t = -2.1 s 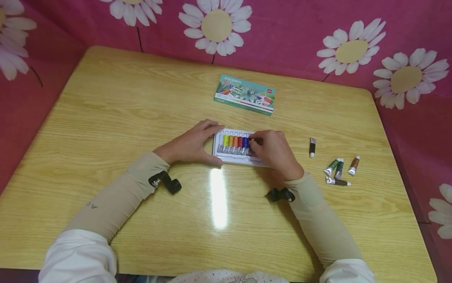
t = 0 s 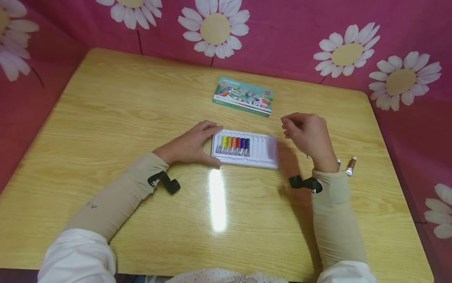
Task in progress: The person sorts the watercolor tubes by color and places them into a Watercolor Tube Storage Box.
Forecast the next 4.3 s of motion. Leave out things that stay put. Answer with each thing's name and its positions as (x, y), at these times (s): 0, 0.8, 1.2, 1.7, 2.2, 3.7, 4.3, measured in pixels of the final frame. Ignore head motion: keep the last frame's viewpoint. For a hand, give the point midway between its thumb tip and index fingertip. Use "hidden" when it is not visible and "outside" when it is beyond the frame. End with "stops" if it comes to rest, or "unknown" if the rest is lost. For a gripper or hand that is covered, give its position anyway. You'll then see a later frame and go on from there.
right hand: (282, 121) (304, 120) (309, 123) (315, 128) (322, 131) (328, 143) (331, 153)

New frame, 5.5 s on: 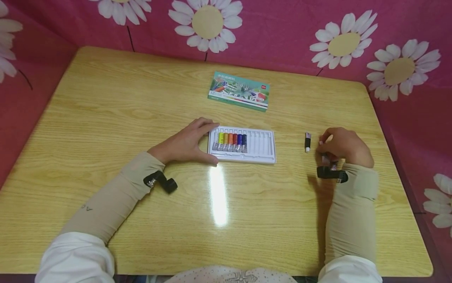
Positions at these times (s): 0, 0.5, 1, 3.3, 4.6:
green paint tube: (323, 150) (320, 146) (317, 139) (261, 136) (249, 141)
right hand: (318, 147) (314, 143) (311, 134) (261, 130) (250, 136)

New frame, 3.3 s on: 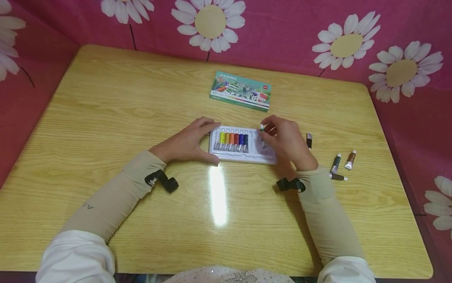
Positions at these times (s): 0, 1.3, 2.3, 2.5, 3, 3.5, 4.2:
green paint tube: (263, 136) (251, 141) stops
right hand: (262, 131) (252, 136) stops

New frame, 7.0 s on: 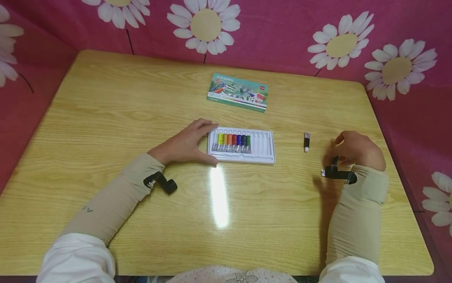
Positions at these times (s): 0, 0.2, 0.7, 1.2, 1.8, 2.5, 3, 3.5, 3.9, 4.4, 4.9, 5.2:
dark green paint tube: (334, 161) (334, 161) (333, 160) (332, 157) (324, 148) (316, 141) (306, 139) (298, 137) (291, 138) (286, 139) (280, 141) (277, 140)
right hand: (329, 151) (328, 153) (327, 156) (327, 154) (318, 144) (309, 139) (302, 135) (294, 133) (288, 134) (283, 135) (277, 136) (275, 136)

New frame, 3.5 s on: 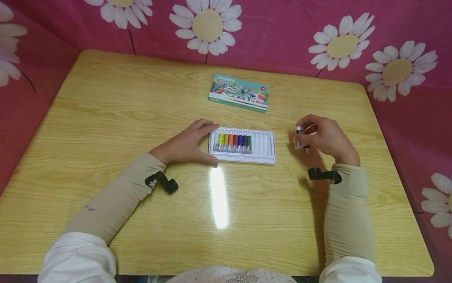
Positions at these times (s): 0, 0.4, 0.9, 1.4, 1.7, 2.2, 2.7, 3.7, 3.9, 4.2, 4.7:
dark green paint tube: (299, 138) (292, 139) (287, 140) (281, 141) (278, 140) (274, 140) (271, 138) (257, 141) (255, 141) stops
right hand: (295, 133) (289, 135) (284, 136) (278, 136) (275, 136) (272, 135) (269, 135) (258, 136) (255, 137) stops

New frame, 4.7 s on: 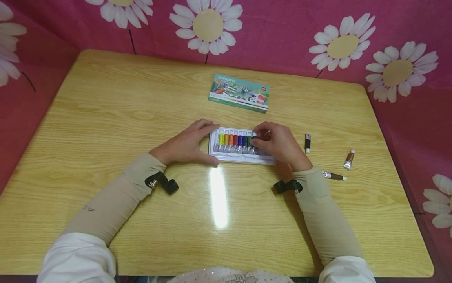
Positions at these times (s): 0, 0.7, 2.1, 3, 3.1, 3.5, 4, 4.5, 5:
right hand: (254, 138) (255, 139) (254, 140) (255, 139) (256, 139) (262, 134) (282, 124) (307, 121) (326, 127)

